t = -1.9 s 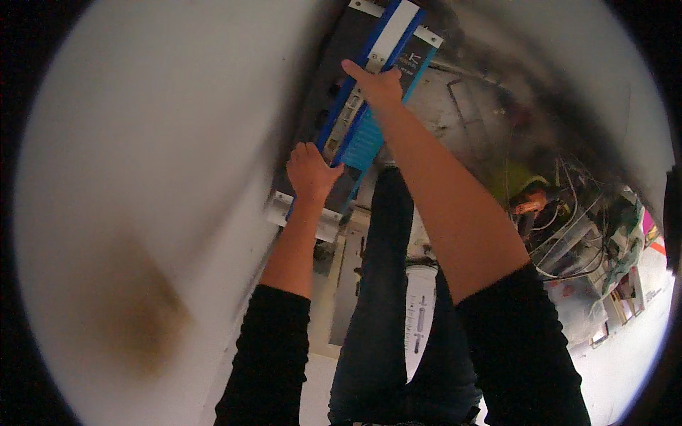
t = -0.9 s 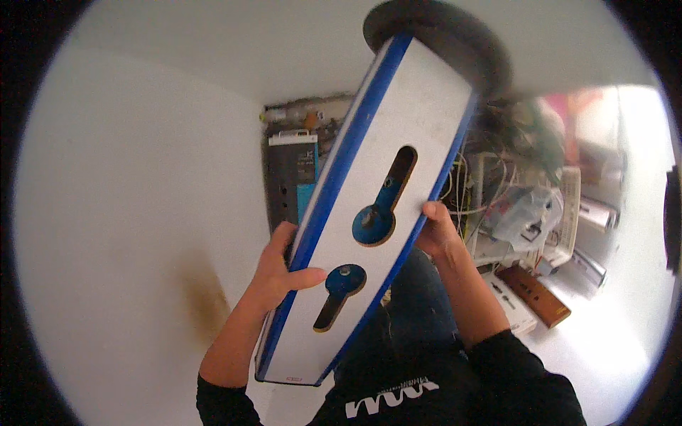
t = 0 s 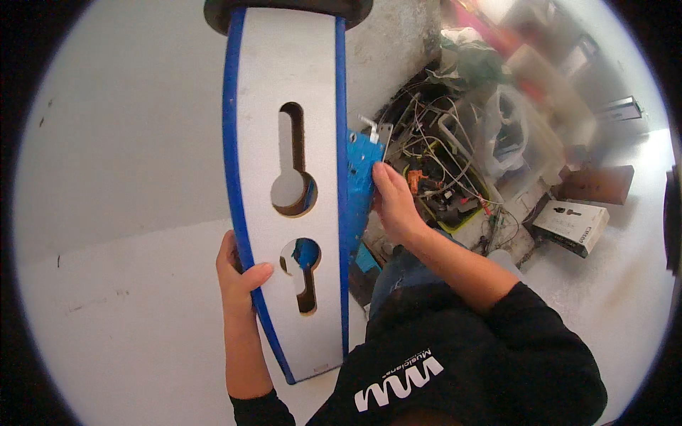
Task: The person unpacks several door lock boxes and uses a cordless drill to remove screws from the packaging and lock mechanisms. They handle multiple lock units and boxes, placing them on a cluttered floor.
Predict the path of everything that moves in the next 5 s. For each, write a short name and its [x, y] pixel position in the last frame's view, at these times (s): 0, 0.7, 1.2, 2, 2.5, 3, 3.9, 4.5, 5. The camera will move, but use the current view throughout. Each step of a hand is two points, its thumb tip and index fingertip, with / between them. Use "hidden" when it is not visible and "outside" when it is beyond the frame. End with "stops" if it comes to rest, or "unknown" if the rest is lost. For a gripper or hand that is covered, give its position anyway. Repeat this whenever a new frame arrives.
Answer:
white lock display stand with blue trim: [290, 192] [313, 220] [319, 249] [450, 226] [501, 254] [498, 245] [548, 261] [546, 256] [546, 256]
blue mortise lock body: [362, 186] [493, 205] [518, 199] [479, 341] [462, 333] [483, 317] [492, 319] [502, 262] [460, 217]
left hand: [269, 262]/[251, 227] [288, 247]/[275, 231] [305, 252]/[295, 245] [442, 225]/[447, 195] [520, 258]/[512, 247] [516, 246]/[509, 236] [557, 242]/[548, 239] [453, 90]/[458, 94] [447, 68]/[447, 66]
right hand: [374, 165]/[358, 172] [505, 191]/[504, 189] [524, 201]/[515, 206] [476, 346]/[474, 345] [460, 340]/[457, 342] [484, 326]/[479, 324] [493, 326]/[490, 326] [504, 273]/[505, 273] [464, 219]/[468, 227]

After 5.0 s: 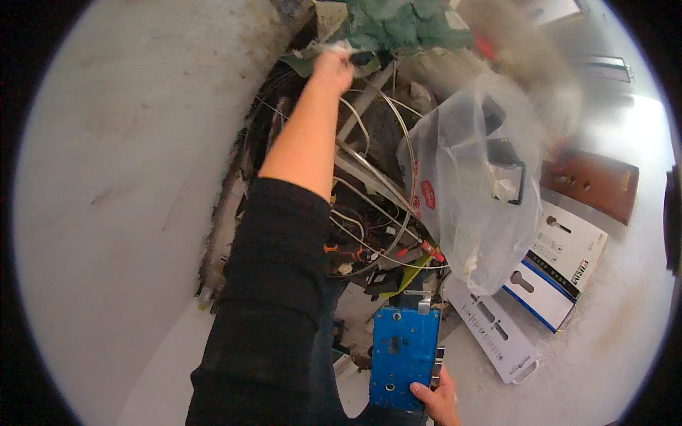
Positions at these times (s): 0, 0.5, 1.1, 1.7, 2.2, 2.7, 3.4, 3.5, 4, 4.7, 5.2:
blue mortise lock body: [405, 357] [355, 163] [379, 59] hidden hidden hidden hidden hidden hidden hidden hidden
black and teal lock display stand: [272, 329] [272, 329] [272, 329] [272, 329] [272, 329] [272, 329] [272, 329] [272, 329] [279, 345] [304, 344] [303, 327]
left hand: [345, 50]/[345, 47] [288, 52]/[287, 45] [274, 322]/[273, 314] [292, 335]/[293, 326] [315, 365]/[315, 361] [365, 392]/[367, 388] [380, 373]/[386, 374] [378, 371]/[385, 373] [346, 367]/[358, 366] [360, 402]/[372, 389] [350, 371]/[366, 353]
right hand: [412, 378]/[420, 358] [371, 169]/[371, 161] [381, 43]/[389, 44] [385, 79]/[384, 72] [392, 321]/[390, 313] [415, 339]/[415, 331] [242, 310]/[240, 299] [239, 306]/[236, 295] [232, 297]/[234, 287] [189, 259]/[203, 236] [114, 323]/[121, 264]

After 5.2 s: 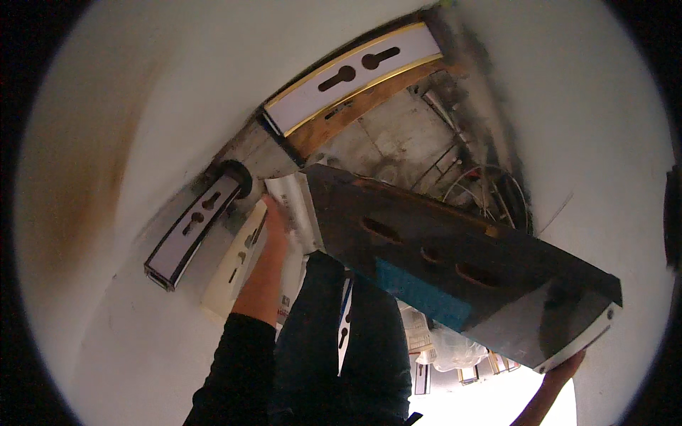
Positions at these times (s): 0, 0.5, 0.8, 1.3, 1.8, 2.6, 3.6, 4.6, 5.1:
black and teal lock display stand: [442, 266] [429, 272] [484, 291] [496, 240] [462, 224] [498, 199] [462, 186] [490, 198] [458, 202]
clear plastic bottle with green cap: [450, 16] [450, 16] [450, 16] [450, 16] [450, 16] [450, 16] [443, 22] [498, 147] [486, 154]
left hand: [263, 195]/[278, 202] [261, 201]/[274, 205] [322, 182]/[325, 186] [287, 218]/[288, 216] [346, 209]/[350, 183] [434, 72]/[423, 70] [431, 7]/[434, 1] [500, 130]/[490, 120] [288, 115]/[279, 110]
right hand: [584, 348]/[580, 328] [571, 352]/[569, 325] [584, 416]/[602, 381] [527, 332]/[535, 331] [488, 289]/[507, 289] [471, 291]/[486, 282] [471, 325]/[470, 322] [489, 305]/[491, 309] [471, 319]/[488, 314]

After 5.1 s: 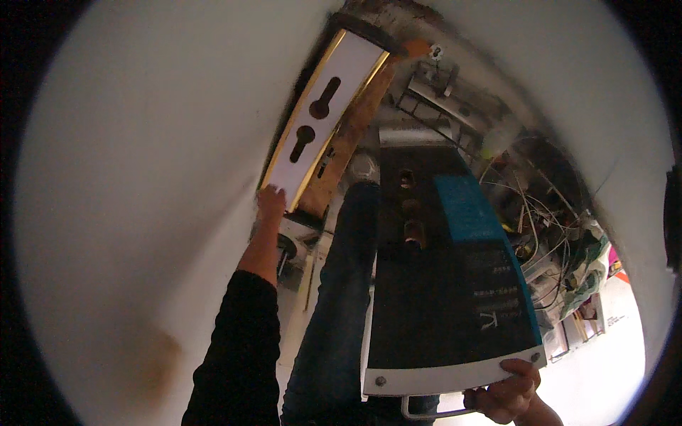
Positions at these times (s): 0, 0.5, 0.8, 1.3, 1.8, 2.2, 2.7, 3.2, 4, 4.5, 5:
black and teal lock display stand: [448, 266] [447, 274] [469, 263] [469, 262] [433, 290] [431, 321] [442, 314] [425, 278] [433, 273] [430, 265] [430, 250]
white lock display stand with gold trim: [318, 117] [318, 117] [323, 122] [326, 146] [296, 174] [271, 144] outside outside [259, 425] [264, 415] [246, 384]
left hand: [284, 189]/[276, 187] [290, 228]/[279, 227] [290, 194]/[285, 199] [296, 201]/[298, 200] [283, 221]/[275, 219] [238, 189]/[243, 184] [201, 406]/[181, 372] [233, 419]/[224, 410] [289, 403]/[258, 392] [297, 406]/[268, 393] [255, 376]/[244, 370]
right hand: [469, 390]/[477, 394] [501, 371]/[514, 379] [538, 376]/[541, 377] [531, 388]/[542, 382] [506, 364]/[518, 370] [483, 348]/[494, 361] [479, 331]/[488, 339] [511, 297]/[518, 304] [527, 301]/[535, 312] [537, 298]/[542, 309] [549, 288]/[554, 301]

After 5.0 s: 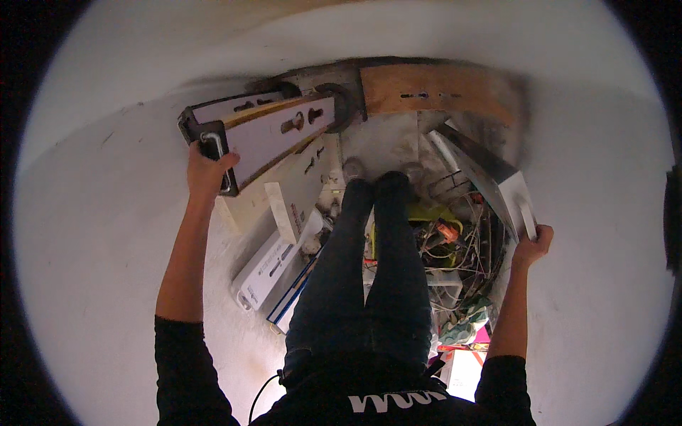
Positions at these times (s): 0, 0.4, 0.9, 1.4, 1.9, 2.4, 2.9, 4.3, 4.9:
black and teal lock display stand: [487, 176] [488, 179] [480, 178] [466, 187] [439, 193] [466, 197] [456, 237] stops
white lock display stand with gold trim: [277, 133] [278, 112] [282, 97] [290, 90] stops
wooden lock display stand with black back: [416, 91] [416, 91] [416, 91] [416, 91] [416, 91] [416, 91] [416, 91] [422, 85] [399, 100]
left hand: [235, 153]/[212, 142] [251, 117]/[230, 120] [267, 89]/[224, 80] [344, 101]/[350, 69] [467, 152]/[452, 165] [522, 195]/[507, 194] [520, 217]/[501, 204] [463, 130]/[456, 125] [478, 91]/[474, 67]
right hand: [531, 226]/[535, 230] [531, 222]/[533, 230] [520, 222]/[526, 227] [498, 234]/[505, 245] [480, 246]/[484, 261] [482, 253]/[486, 264] [490, 268]/[485, 277] [462, 99]/[456, 103] [416, 121]/[419, 122]

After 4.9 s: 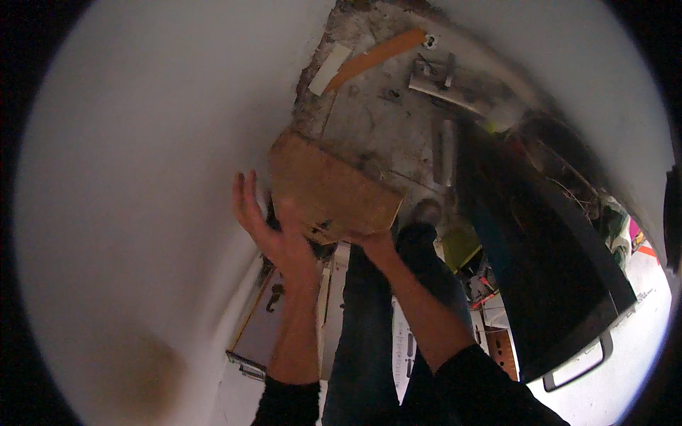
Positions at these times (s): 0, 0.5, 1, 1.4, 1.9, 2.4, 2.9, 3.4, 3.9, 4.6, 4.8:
wooden lock display stand with black back: [330, 194] [284, 265] [315, 255] [392, 166] [422, 179] [375, 98] [428, 124] [358, 204] [306, 250] [312, 265] [306, 288]
left hand: [298, 191]/[259, 173] [251, 273]/[209, 268] [324, 340]/[238, 327] [488, 218]/[450, 142] [509, 212]/[508, 114] [510, 126]/outside [553, 122]/[561, 28] [366, 286]/[294, 228] [264, 334]/[224, 319] [279, 344]/[279, 322] [262, 384]/[262, 361]
right hand: [348, 227]/[356, 208] [331, 279]/[322, 278] [364, 283]/[347, 289] [422, 218]/[391, 223] [428, 206]/[400, 199] [368, 128]/[333, 119] [426, 124]/[402, 106] [390, 250]/[365, 241] [355, 271]/[356, 266] [340, 294]/[340, 289] [327, 350]/[333, 337]

